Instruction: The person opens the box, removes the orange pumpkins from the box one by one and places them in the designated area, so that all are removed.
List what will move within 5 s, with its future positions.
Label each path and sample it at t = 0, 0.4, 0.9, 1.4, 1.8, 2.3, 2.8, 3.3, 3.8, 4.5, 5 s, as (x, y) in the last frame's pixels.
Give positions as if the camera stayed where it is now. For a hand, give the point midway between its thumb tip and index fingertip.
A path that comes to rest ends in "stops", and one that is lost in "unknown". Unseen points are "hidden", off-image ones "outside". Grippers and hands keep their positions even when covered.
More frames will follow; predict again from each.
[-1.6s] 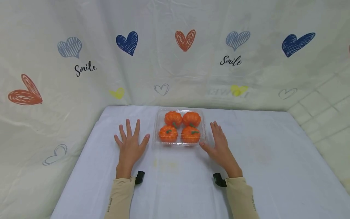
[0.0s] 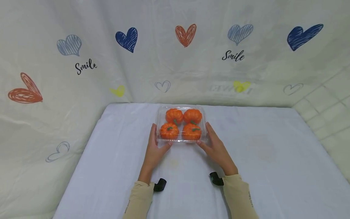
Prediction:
clear plastic clamshell box: (181, 125) (181, 125) (181, 125) (180, 125) (180, 125) (180, 125) (179, 127) (179, 130) (180, 130) (180, 132) (180, 134)
left hand: (168, 132) (166, 132) (163, 131) (161, 132) (161, 132) (161, 131) (160, 131) (167, 134) (167, 136) (168, 138) (167, 141)

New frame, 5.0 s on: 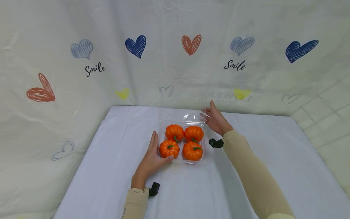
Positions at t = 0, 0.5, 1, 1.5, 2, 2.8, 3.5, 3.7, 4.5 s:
small orange pumpkin: (194, 134) (194, 134) (194, 134) (194, 134) (194, 134) (197, 131) (208, 128) (212, 127) (220, 136)
right hand: (212, 105) (212, 112) (215, 109) (197, 126) (196, 133) (202, 128) (216, 123) (221, 123) (230, 132)

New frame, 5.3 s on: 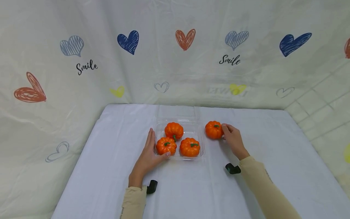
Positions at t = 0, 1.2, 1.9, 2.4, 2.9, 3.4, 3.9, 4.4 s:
small orange pumpkin: (190, 147) (190, 147) (189, 147) (189, 147) (193, 141) (200, 139) (212, 140) (221, 144)
right hand: (227, 124) (197, 137) (195, 146) (194, 146) (197, 140) (204, 138) (217, 139) (226, 141)

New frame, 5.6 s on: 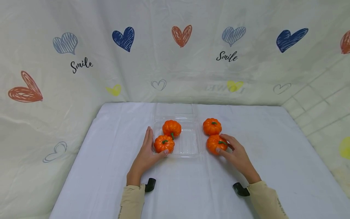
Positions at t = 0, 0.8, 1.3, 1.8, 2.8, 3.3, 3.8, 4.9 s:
small orange pumpkin: (172, 129) (172, 129) (172, 129) (172, 129) (172, 129) (171, 128) (174, 124) (189, 119)
right hand: (223, 143) (223, 142) (223, 129) (200, 122) (171, 124) (174, 128) (177, 123) (198, 114)

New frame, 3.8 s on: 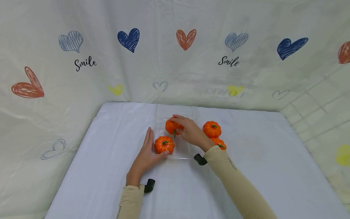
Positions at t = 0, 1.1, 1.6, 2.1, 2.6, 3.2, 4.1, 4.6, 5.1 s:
small orange pumpkin: (174, 126) (190, 122) (204, 119) (222, 120) (233, 124) (233, 131) stops
right hand: (177, 125) (199, 117) (215, 115) (234, 116) (246, 121) (245, 127) (246, 127) (250, 122) (236, 119)

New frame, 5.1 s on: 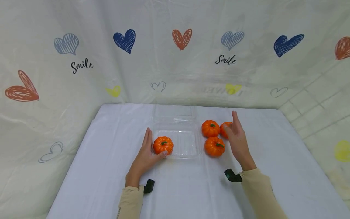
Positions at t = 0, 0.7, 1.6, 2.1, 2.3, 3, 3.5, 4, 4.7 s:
small orange pumpkin: (163, 145) (163, 145) (163, 145) (163, 145) (163, 145) (166, 142) (171, 135) (176, 133) (194, 134)
right hand: (234, 118) (194, 127) (171, 141) (169, 144) (169, 144) (172, 143) (178, 135) (183, 132) (202, 135)

